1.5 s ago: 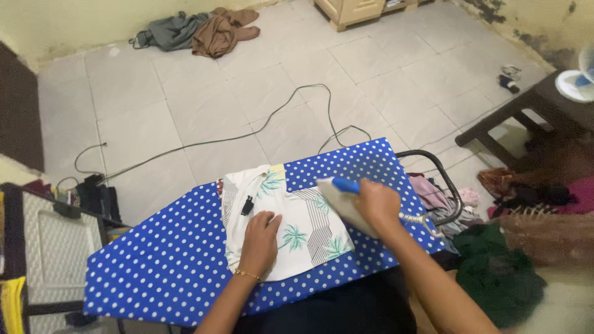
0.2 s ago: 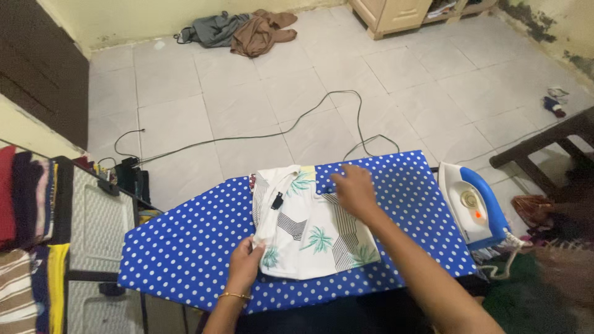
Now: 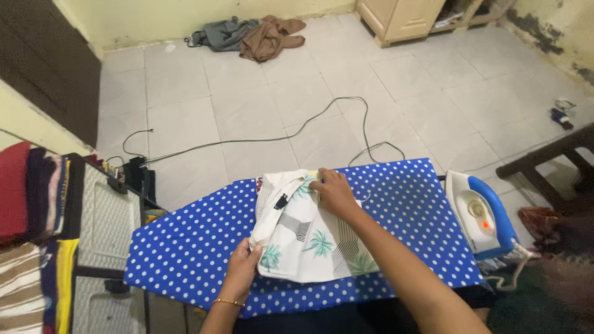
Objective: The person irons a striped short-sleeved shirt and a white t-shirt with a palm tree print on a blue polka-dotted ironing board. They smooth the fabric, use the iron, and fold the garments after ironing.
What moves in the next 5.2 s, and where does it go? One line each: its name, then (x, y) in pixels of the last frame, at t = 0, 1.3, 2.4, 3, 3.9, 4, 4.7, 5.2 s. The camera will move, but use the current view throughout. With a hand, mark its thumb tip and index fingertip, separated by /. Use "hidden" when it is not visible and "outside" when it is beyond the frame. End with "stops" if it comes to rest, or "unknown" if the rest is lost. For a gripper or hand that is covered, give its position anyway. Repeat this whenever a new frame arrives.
white palm tree print t-shirt: (311, 230) (274, 235) (283, 253) (282, 258) (282, 231) (283, 232) (288, 236) (287, 236)
left hand: (261, 246)/(265, 239) (279, 225)/(278, 220) (187, 208)/(183, 203) (184, 227)/(193, 218) (164, 207)/(175, 199) (164, 216)/(177, 207) (172, 226)/(176, 223) (184, 238)/(195, 239)
right hand: (321, 193)/(312, 185) (325, 183)/(321, 171) (407, 223)/(403, 210) (402, 225)/(407, 217) (429, 190)/(431, 193) (436, 191)/(438, 191) (421, 214)/(423, 208) (388, 227)/(384, 224)

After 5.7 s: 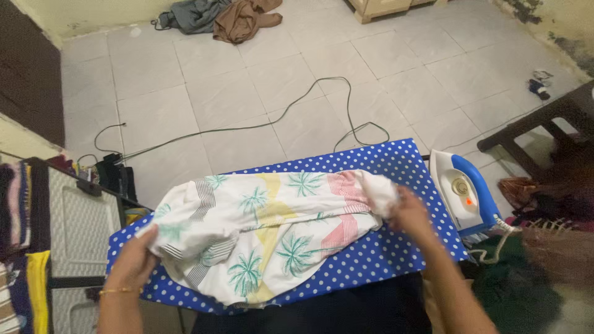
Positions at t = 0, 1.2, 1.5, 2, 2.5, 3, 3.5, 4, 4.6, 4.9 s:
white palm tree print t-shirt: (267, 232) (267, 93) (278, 119) (268, 115) (286, 208) (298, 228) (296, 226) (298, 228) (299, 235) (297, 237)
left hand: (154, 229)/(166, 224) (42, 36)/(78, 42) (99, 80)/(116, 88) (74, 92)/(96, 91) (174, 283)/(185, 278) (177, 332)/(191, 324) (258, 236)/(247, 210) (170, 277)/(155, 260) (189, 321)/(193, 318) (187, 331)/(189, 329)
right hand: (391, 205)/(395, 187) (473, 5)/outside (436, 42)/(435, 32) (464, 47)/(471, 30) (420, 219)/(422, 204) (445, 246)/(453, 231) (337, 222)/(337, 200) (317, 231)/(314, 225) (247, 324)/(248, 320) outside

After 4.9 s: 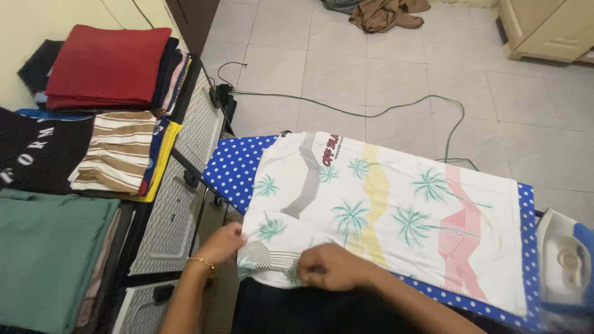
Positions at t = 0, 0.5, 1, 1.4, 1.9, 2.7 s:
blue and white iron: (566, 262) (566, 262) (566, 262) (585, 257) (381, 190) (292, 181)
left hand: (246, 239)/(245, 239) (303, 189)/(304, 166) (332, 210)/(336, 183) (319, 206)/(319, 182) (265, 174)/(255, 166) (253, 214)/(246, 216)
right hand: (306, 278)/(300, 275) (412, 221)/(423, 203) (557, 266)/outside (573, 254)/outside (378, 189)/(386, 178) (291, 180)/(295, 170)

